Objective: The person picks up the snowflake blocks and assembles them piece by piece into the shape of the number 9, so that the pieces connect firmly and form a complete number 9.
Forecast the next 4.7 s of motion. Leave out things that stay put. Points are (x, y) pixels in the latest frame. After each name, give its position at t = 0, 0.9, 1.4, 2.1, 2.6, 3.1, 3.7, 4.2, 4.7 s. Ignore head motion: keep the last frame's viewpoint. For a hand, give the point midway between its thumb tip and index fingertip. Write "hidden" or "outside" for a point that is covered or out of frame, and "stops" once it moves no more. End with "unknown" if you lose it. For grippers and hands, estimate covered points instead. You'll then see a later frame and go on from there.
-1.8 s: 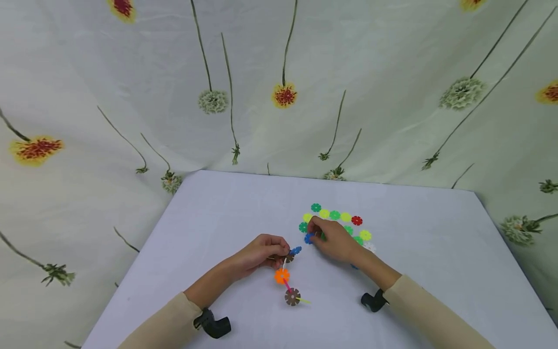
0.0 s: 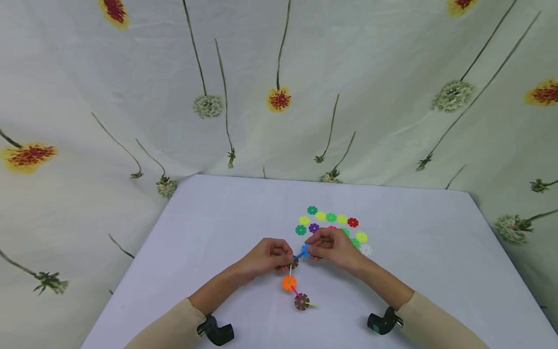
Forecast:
multicolored snowflake block chain: (289, 283) (305, 284) (307, 294) (299, 298) (295, 298) (295, 298) (297, 298) (302, 298) (303, 300)
blue snowflake block: (299, 257) (304, 254) (301, 264) (292, 268) (288, 267) (287, 268) (289, 267) (293, 268) (296, 269)
blue snowflake block: (306, 250) (309, 247) (306, 255) (297, 258) (292, 258) (290, 258) (292, 258) (296, 258) (300, 262)
dark green snowflake block: (301, 230) (301, 230) (301, 230) (301, 230) (300, 228) (300, 228) (306, 237) (307, 250) (304, 256)
left hand: (282, 259) (289, 261) (292, 251) (285, 254) (280, 255) (278, 255) (280, 255) (284, 255) (288, 256)
right hand: (296, 247) (300, 242) (300, 248) (294, 245) (289, 229) (288, 228) (297, 233) (299, 246) (298, 254)

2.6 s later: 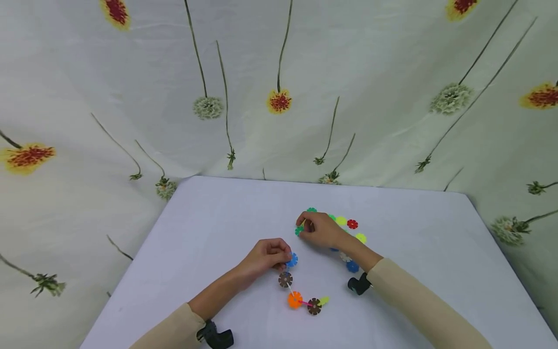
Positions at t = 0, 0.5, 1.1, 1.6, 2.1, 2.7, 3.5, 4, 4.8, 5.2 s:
dark green snowflake block: (300, 230) (300, 230) (306, 239) (307, 251) (304, 257) (306, 258) (296, 253) stops
yellow snowflake block: (305, 222) (305, 222) (305, 222) (305, 222) (305, 222) (305, 222) (305, 222) (304, 223) (301, 226) (302, 234)
right hand: (289, 230) (288, 230) (297, 235) (299, 248) (299, 256) (299, 258) (294, 233) (293, 221) (291, 224) (294, 232)

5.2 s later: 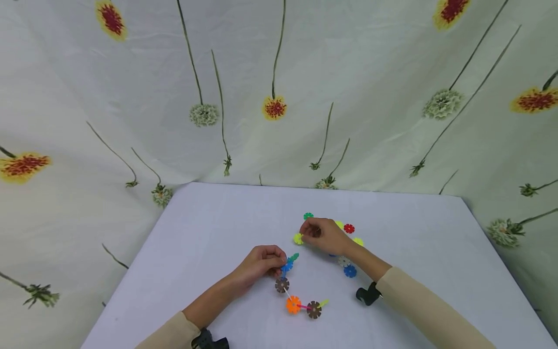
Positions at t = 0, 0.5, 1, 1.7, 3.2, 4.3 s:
multicolored snowflake block chain: (294, 304) (295, 304) (296, 304) (301, 310) (313, 315) (313, 314)
blue snowflake block: (284, 273) (285, 272) (286, 273) (293, 277) (291, 295) (289, 294)
blue snowflake block: (288, 266) (289, 265) (290, 265) (297, 269) (287, 283) (286, 282)
dark green snowflake block: (294, 257) (295, 257) (295, 257) (302, 263) (291, 273) (289, 272)
yellow snowflake block: (299, 238) (303, 249) (304, 251) (309, 256) (295, 262) (294, 262)
left hand: (275, 262) (276, 261) (277, 260) (287, 263) (283, 259) (281, 259)
right hand: (291, 237) (294, 246) (295, 246) (300, 254) (302, 239) (303, 235)

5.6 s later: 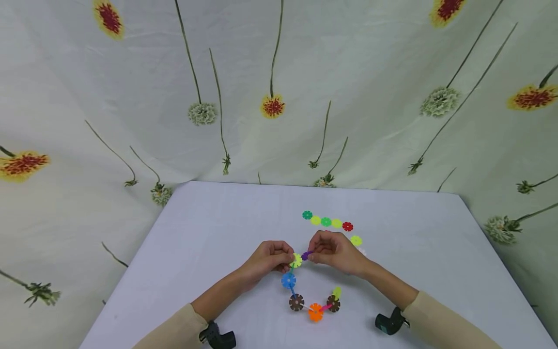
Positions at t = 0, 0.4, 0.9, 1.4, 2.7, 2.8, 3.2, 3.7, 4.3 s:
light green snowflake block: (318, 243) (318, 243) (318, 243) (318, 243) (317, 245) (317, 247) (315, 252) (311, 252) (309, 256)
right hand: (299, 255) (298, 258) (295, 261) (306, 247) (308, 243) (308, 243) (306, 245) (301, 246) (298, 249)

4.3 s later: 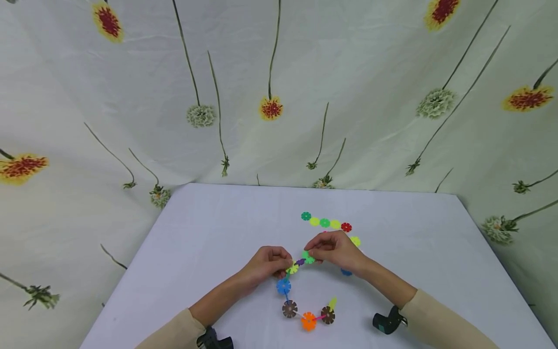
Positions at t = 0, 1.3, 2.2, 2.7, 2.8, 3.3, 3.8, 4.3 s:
multicolored snowflake block chain: (309, 322) (317, 317) (337, 303) (337, 310) (335, 310) (327, 311) (321, 313) (322, 313)
blue snowflake block: (287, 298) (293, 298) (314, 306) (310, 310) (308, 310) (300, 312) (295, 314) (295, 314)
blue snowflake block: (283, 286) (289, 288) (305, 300) (301, 304) (299, 303) (291, 305) (286, 306) (286, 306)
dark green snowflake block: (288, 276) (291, 277) (301, 289) (298, 293) (296, 293) (287, 295) (282, 295) (283, 296)
yellow snowflake block: (293, 269) (295, 268) (298, 280) (294, 282) (292, 282) (284, 283) (279, 285) (280, 285)
purple snowflake block: (300, 262) (301, 260) (301, 269) (298, 270) (295, 271) (288, 272) (282, 273) (283, 273)
light green snowflake block: (308, 257) (309, 253) (305, 259) (303, 262) (300, 262) (293, 262) stops
left hand: (281, 264) (283, 263) (291, 257) (289, 260) (286, 259) (279, 262) stops
right hand: (297, 250) (300, 253) (299, 254) (301, 252) (304, 247) (308, 228) (297, 215) (298, 215)

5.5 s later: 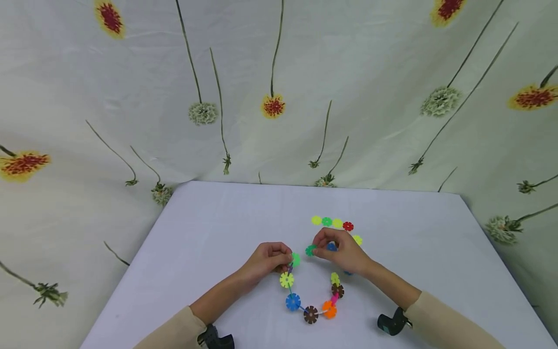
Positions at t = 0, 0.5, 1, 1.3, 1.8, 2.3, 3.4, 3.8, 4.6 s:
dark green snowflake block: (311, 250) (305, 255) (304, 258) stops
blue snowflake block: (331, 247) (331, 247) (331, 247) (331, 247) (331, 247) (331, 247) (329, 249) (327, 248) (317, 256)
right hand: (303, 249) (298, 256) (297, 259) (298, 262) (297, 260) (316, 247) (319, 245) (316, 243) (306, 250)

